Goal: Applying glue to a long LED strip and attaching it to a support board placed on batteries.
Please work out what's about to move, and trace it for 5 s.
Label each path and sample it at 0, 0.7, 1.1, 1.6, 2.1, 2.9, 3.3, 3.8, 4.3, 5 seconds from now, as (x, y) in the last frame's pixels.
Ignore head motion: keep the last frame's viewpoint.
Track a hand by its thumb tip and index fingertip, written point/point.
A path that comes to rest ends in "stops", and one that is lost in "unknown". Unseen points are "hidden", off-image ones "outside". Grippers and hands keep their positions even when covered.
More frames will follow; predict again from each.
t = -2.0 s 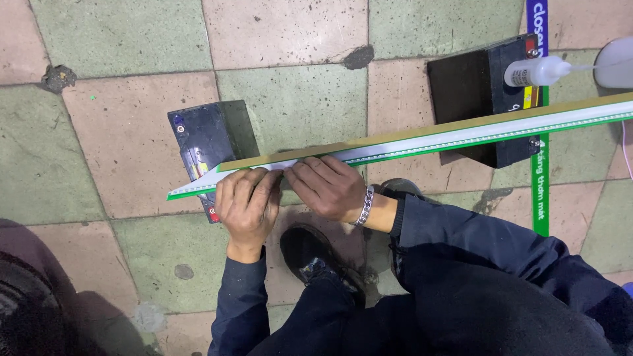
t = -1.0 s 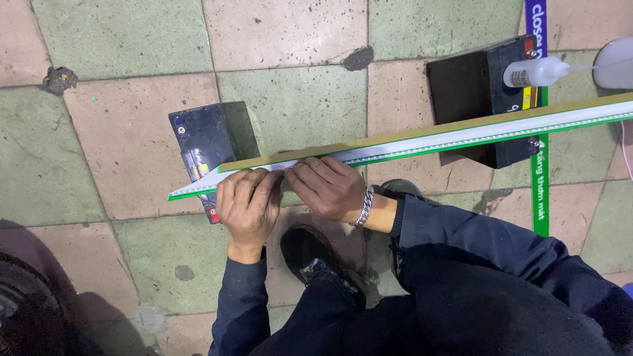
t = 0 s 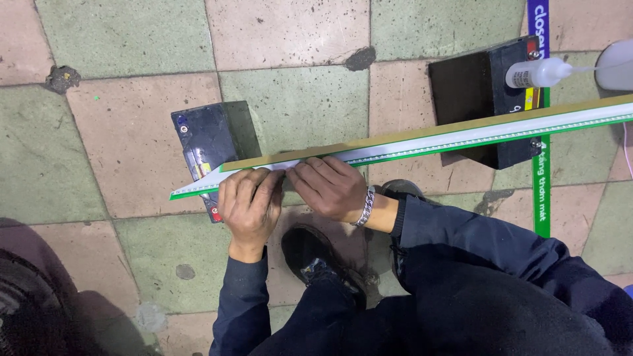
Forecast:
long green-edged white board with LED strip: (421, 142) (411, 144) (407, 143) (388, 145) (387, 149) (390, 146) (391, 147) (391, 148) (342, 160) (413, 150)
left hand: (276, 172)/(277, 174) (275, 170)/(275, 173) (274, 171)/(275, 168) (275, 173)/(271, 168) (273, 172)/(271, 169) (271, 170)/(271, 172) (274, 170)/(272, 169) (272, 181)/(258, 177) (190, 207)/(173, 195) (203, 204)/(189, 197)
right hand: (291, 174)/(292, 172) (289, 175)/(288, 171) (288, 175)/(287, 170) (286, 174)/(286, 170) (287, 174)/(287, 172) (321, 190)/(314, 166) (337, 165)/(338, 134) (341, 163)/(339, 137) (352, 159)/(349, 136) (556, 114)/(572, 108)

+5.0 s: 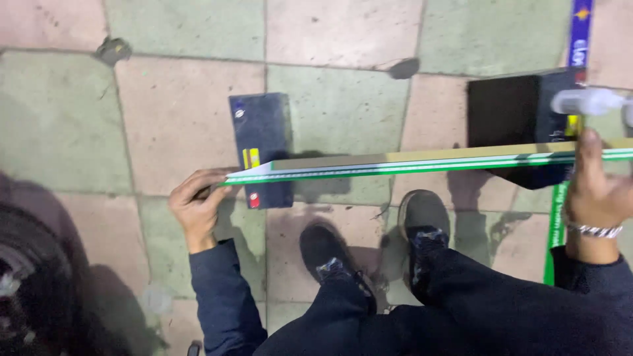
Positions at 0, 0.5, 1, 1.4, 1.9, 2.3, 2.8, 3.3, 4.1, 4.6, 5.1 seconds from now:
long green-edged white board with LED strip: (445, 160) (411, 157) (324, 172) (284, 170) (286, 171) (286, 174) (288, 175) (289, 175) (283, 175) stops
small translucent glue bottle with nozzle: (586, 102) (388, 181) (274, 227) (199, 222) (224, 225) (235, 228) (251, 233) (271, 234) (356, 170) (246, 135) (257, 130)

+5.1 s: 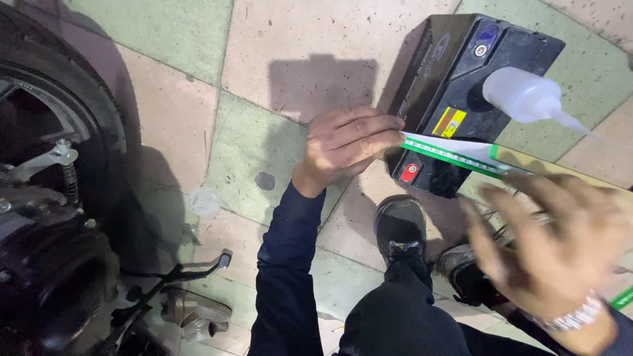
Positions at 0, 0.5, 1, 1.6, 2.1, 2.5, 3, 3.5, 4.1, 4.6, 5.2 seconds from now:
long green-edged white board with LED strip: (519, 164) (553, 182) (555, 180) (585, 193) (624, 213) (617, 198) (607, 199) (603, 199) (607, 201) stops
left hand: (397, 136)/(402, 135) (400, 135)/(402, 132) (401, 145)/(403, 134) (417, 156)/(424, 137) (441, 165)/(439, 148) (438, 162)/(441, 143) (434, 148)/(434, 143) (434, 147)/(436, 142) (438, 149)/(440, 143) stops
right hand: (473, 197)/(492, 181) (425, 142)/(430, 142) (426, 145)/(427, 141) (430, 159)/(436, 147) (452, 165)/(442, 150) (456, 158)/(440, 146) (455, 163)/(439, 147) (452, 159)/(438, 149) (453, 157)/(440, 151) stops

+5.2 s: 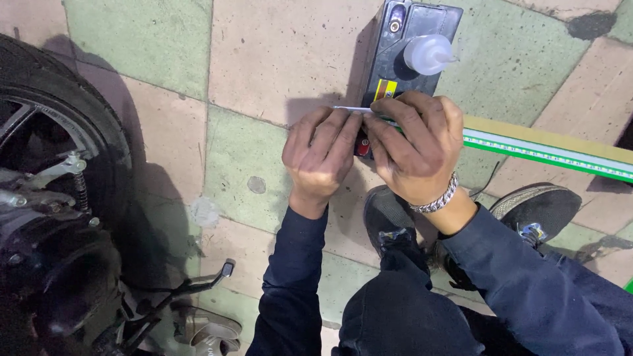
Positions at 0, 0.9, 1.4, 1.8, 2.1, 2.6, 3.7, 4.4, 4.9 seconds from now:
long green-edged white board with LED strip: (502, 139) (551, 146) (555, 146) (549, 144) (548, 142) (545, 142) (541, 142) stops
right hand: (368, 121)/(363, 118) (386, 127)/(373, 112) (386, 121)/(373, 110) (386, 118)/(372, 108) (386, 120)/(373, 109) (383, 119)/(372, 108) (386, 116)/(372, 110) (386, 115)/(372, 111) (384, 109)/(373, 103)

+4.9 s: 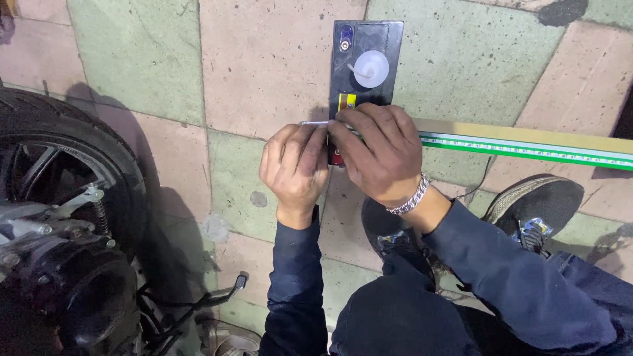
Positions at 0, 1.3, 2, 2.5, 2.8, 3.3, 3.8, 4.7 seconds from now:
long green-edged white board with LED strip: (485, 138) outside outside outside outside outside outside outside
left hand: (317, 129)/(327, 129) (432, 183)/(459, 173) (617, 192)/outside outside outside (617, 155)/outside outside (558, 157)/(577, 83)
right hand: (338, 125)/(327, 121) (389, 152)/(394, 125) (602, 265)/(599, 259) outside outside outside outside outside

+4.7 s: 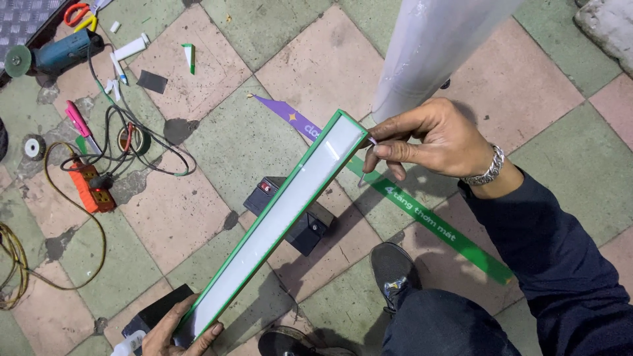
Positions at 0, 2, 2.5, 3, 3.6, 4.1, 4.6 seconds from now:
long green-edged white board with LED strip: (252, 245) (254, 263) (257, 257) (265, 252) (249, 235) (224, 270) (219, 284)
right hand: (382, 158)/(367, 143) (376, 156)/(370, 131) (375, 154)/(366, 133) (380, 158)/(377, 122) (343, 183)/(338, 165) (286, 237)/(278, 244) (298, 235)/(292, 235)

